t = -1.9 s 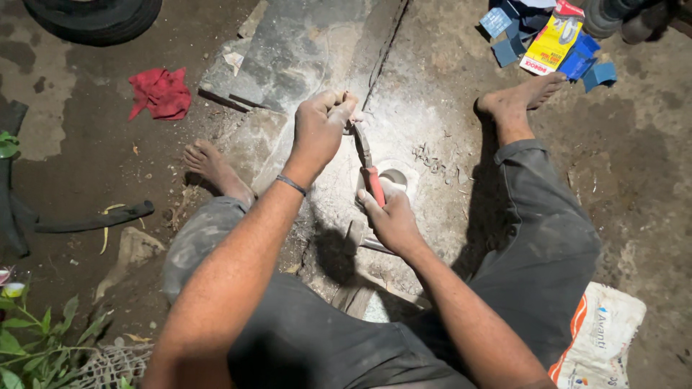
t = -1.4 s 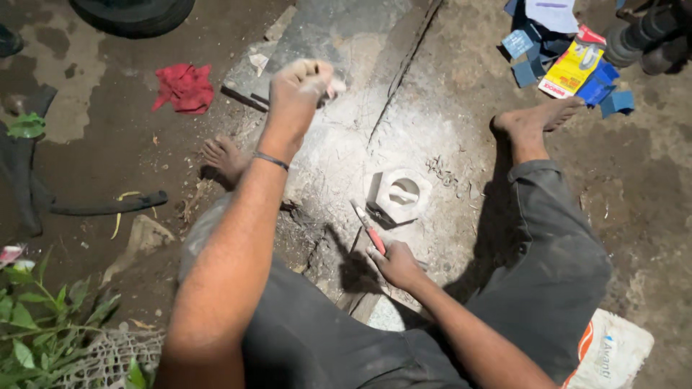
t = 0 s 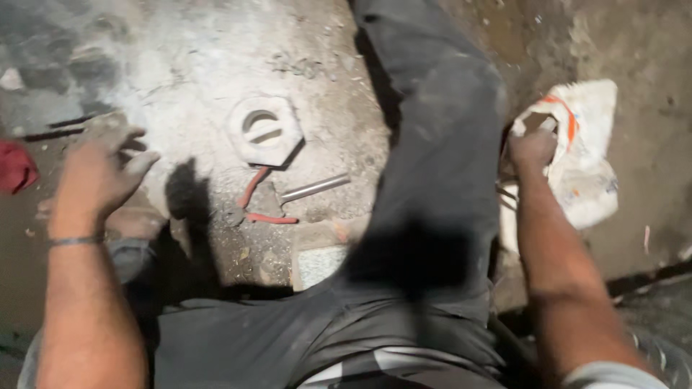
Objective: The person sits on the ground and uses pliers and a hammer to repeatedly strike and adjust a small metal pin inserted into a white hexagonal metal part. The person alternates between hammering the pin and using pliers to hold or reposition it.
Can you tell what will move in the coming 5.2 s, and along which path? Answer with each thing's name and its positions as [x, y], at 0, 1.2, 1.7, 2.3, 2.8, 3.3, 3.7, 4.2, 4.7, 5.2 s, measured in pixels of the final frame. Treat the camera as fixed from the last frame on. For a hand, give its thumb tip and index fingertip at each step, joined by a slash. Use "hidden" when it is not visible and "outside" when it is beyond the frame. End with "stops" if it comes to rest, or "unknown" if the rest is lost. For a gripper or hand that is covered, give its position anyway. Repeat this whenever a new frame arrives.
metal-handled hammer: [294, 194] [294, 194] [294, 194] [294, 194] [289, 184] [287, 198] [284, 141] [294, 93] [323, 93] [324, 98]
white printed sack: [564, 157] [459, 149] stops
left hand: [153, 158]/[139, 134] [173, 144]/[157, 122] [183, 146]/[170, 120] [203, 108]/[198, 94] [139, 113]/[139, 93] [135, 100]/[136, 93] [162, 93]/[164, 89] [243, 99]/[241, 100] [272, 103]/[271, 102] [278, 108]/[275, 106]
right hand: [504, 133]/[514, 141] [320, 67]/[318, 60] [308, 69]/[312, 59] [218, 95]/[222, 93] [321, 190]/[319, 181] [316, 189]/[318, 178] [306, 151]/[306, 148] [307, 118]/[312, 120] [320, 112]/[331, 112] [319, 119]/[321, 104]

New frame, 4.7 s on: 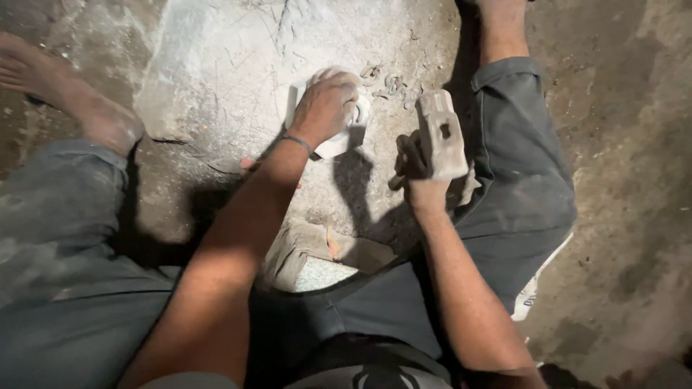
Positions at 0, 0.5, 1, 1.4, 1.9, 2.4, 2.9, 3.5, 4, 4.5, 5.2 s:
metal-handled hammer: [430, 146] [416, 140] [406, 139] [404, 134] [399, 131] [386, 136] [390, 127] [374, 120] [370, 120] [367, 118] [365, 123]
left hand: [354, 103]/[353, 101] [353, 109]/[353, 106] [359, 106]/[358, 104] [358, 108]/[359, 105] [359, 138]/[355, 112] [353, 128]/[353, 126] [352, 130]/[348, 126] [329, 129]/[326, 129] [331, 131]/[329, 132] [331, 135]/[327, 129] [332, 138]/[329, 131]
right hand: [401, 146]/[408, 151] [385, 142]/[395, 130] [380, 142]/[385, 147] [380, 140]/[386, 141] [379, 142]/[383, 156] [371, 146]/[373, 156] [374, 133]/[374, 141] [358, 135]/[362, 148] [357, 133]/[366, 148] [355, 135]/[364, 147] [357, 122]/[360, 115]

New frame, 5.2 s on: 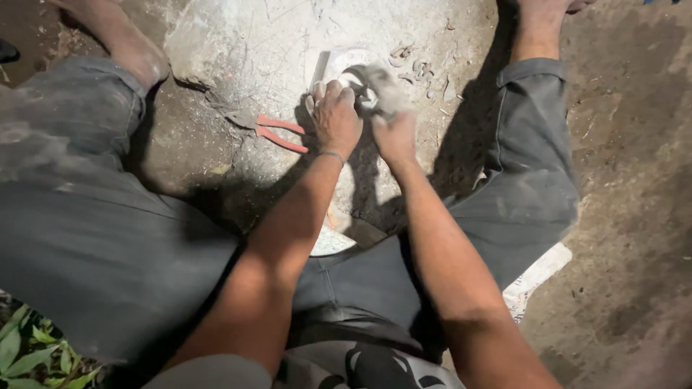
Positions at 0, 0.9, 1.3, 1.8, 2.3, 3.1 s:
metal-handled hammer: [388, 102] [397, 94] [388, 96] [388, 135] [304, 158] [304, 158]
left hand: [350, 111]/[350, 103] [351, 98]/[351, 101] [347, 96]/[349, 95] [349, 107]/[351, 103] [375, 98]/[371, 101] [234, 27]/[233, 2]
right hand: [381, 98]/[385, 92] [378, 113]/[385, 126] [376, 113]/[380, 129] [379, 144]/[385, 152] [410, 108]/[406, 96] [539, 244]/[567, 211]

